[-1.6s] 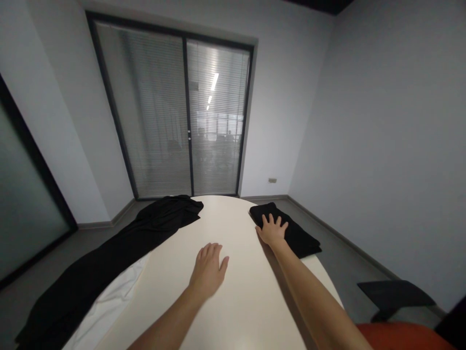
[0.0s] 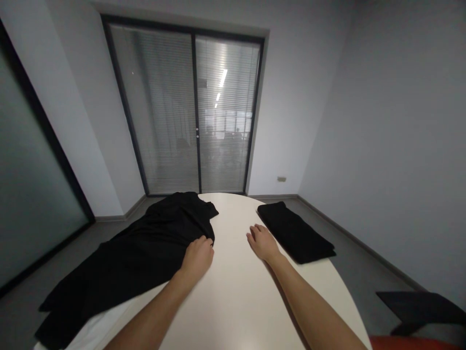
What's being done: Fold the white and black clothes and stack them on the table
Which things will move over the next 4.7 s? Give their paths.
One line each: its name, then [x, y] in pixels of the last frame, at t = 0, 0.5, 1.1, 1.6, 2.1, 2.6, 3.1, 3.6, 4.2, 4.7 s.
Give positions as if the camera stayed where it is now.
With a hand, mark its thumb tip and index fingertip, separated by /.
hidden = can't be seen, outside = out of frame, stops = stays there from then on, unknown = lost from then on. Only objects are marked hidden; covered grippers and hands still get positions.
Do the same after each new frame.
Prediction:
black Nike T-shirt: [138, 258] [151, 257] [157, 262] [161, 262] [169, 269] [183, 275] [196, 269] [197, 271] [205, 252] [219, 244]
left hand: [208, 246]/[211, 247] [221, 259]/[227, 256] [242, 265]/[235, 241] [227, 241]/[227, 236] [211, 220]/[212, 222] [218, 244]/[208, 225] [195, 224]/[198, 219] [215, 247]/[206, 233] [194, 225]/[196, 220] [220, 254]/[215, 238]
right hand: [249, 233]/[250, 229] [249, 233]/[249, 228] [242, 234]/[239, 230] [237, 239]/[232, 228] [242, 243]/[243, 246] [252, 231]/[246, 221] [263, 232]/[260, 233] [257, 248]/[263, 212] [275, 224]/[278, 205] [258, 238]/[257, 228]

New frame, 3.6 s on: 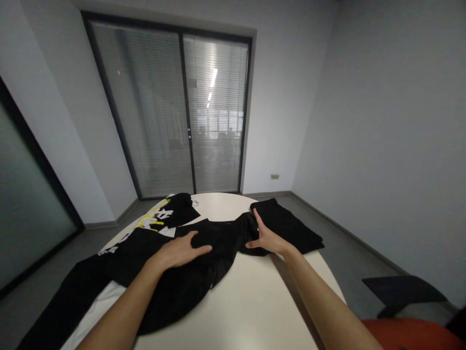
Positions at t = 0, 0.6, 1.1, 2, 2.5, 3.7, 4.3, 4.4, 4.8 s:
black Nike T-shirt: [188, 271] [196, 252] [210, 243] [210, 237] [207, 229] [213, 232] [216, 232] [215, 232] [217, 236]
left hand: [206, 246]/[198, 233] [185, 226]/[187, 221] [212, 253]/[208, 237] [200, 229]/[197, 221] [190, 216]/[187, 211] [195, 226]/[193, 231] [193, 257]/[202, 241] [197, 246]/[200, 238] [207, 226]/[200, 236]
right hand: [249, 245]/[255, 209] [265, 220]/[269, 201] [251, 235]/[250, 225] [242, 237]/[245, 217] [256, 217]/[256, 212] [254, 219]/[251, 217] [241, 238]/[238, 239] [243, 229]/[240, 230] [251, 221]/[246, 219]

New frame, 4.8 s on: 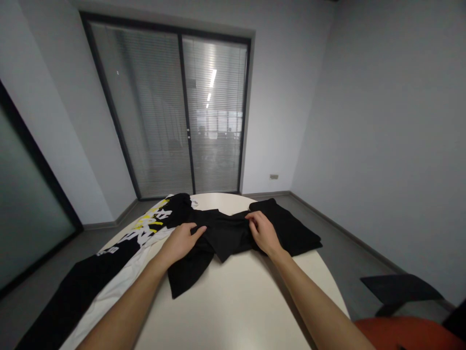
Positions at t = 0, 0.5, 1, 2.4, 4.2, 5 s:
black Nike T-shirt: [216, 236] [218, 234] [216, 236] [230, 283] [227, 278] [230, 281]
left hand: [206, 226]/[199, 236] [210, 229]/[203, 231] [203, 246]/[207, 245] [194, 237]/[188, 231] [190, 240]/[191, 238] [183, 243]/[191, 238]
right hand: [250, 221]/[245, 219] [238, 236]/[229, 234] [257, 216]/[248, 220] [263, 227]/[266, 221] unknown

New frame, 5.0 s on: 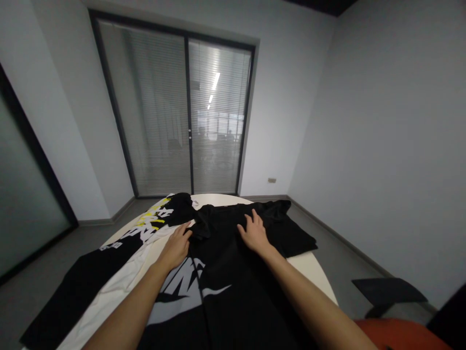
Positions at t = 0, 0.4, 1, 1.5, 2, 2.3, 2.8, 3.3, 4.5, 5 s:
black Nike T-shirt: [229, 279] [226, 281] [228, 281] [226, 280] [228, 280] [229, 278] [223, 278] [225, 278] [221, 278] [220, 279]
left hand: [185, 241]/[193, 236] [177, 248]/[184, 234] [183, 249]/[190, 235] [163, 248]/[175, 229] [188, 266]/[199, 255] [187, 271]/[204, 258] [168, 244]/[180, 229] [172, 244]/[181, 238] [183, 242]/[185, 237] [186, 248]/[182, 237]
right hand: [240, 226]/[246, 216] [233, 246]/[236, 231] [233, 258]/[231, 240] [233, 260]/[229, 242] [210, 227]/[215, 227] [191, 231]/[199, 226] [195, 211]/[197, 200] [201, 227]/[197, 224] [195, 223]/[192, 217] [190, 221]/[185, 211]

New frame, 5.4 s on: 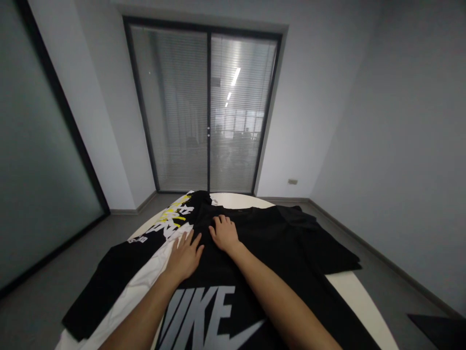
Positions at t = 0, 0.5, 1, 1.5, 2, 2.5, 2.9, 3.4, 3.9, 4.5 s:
left hand: [202, 247]/[200, 235] [208, 250]/[207, 234] [209, 252]/[210, 237] [215, 257]/[214, 239] unknown
right hand: [210, 227]/[213, 219] [225, 255]/[225, 241] [226, 267]/[223, 247] [227, 268]/[226, 250] [279, 220]/[279, 217] [310, 222]/[313, 219] [307, 228]/[315, 233] [311, 226]/[312, 225] [311, 225]/[312, 231] [309, 224]/[311, 219]

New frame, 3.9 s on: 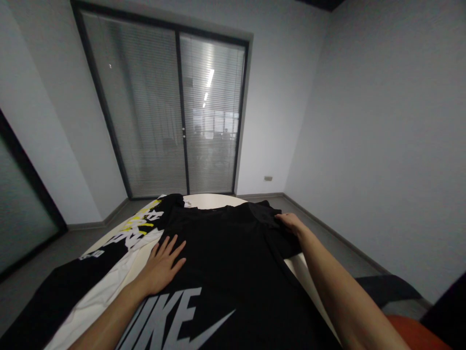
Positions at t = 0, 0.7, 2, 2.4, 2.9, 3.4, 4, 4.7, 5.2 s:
black Nike T-shirt: [215, 283] [215, 283] [214, 282] [213, 282] [213, 283] [213, 284] [212, 284] [221, 282] [226, 283]
left hand: [183, 259]/[185, 242] [183, 259]/[185, 242] [183, 259]/[185, 242] [181, 260]/[183, 243] [164, 245]/[167, 240] [163, 242]/[167, 234] [171, 247]/[168, 239] [184, 251]/[189, 243] [201, 290]/[207, 255]
right hand: [276, 216]/[277, 221] [274, 215]/[276, 210] [243, 227]/[239, 222] [226, 234]/[233, 223] [196, 244]/[204, 230] [196, 248]/[202, 233] [169, 229]/[179, 229] [189, 219]/[185, 221] [193, 228]/[193, 216]

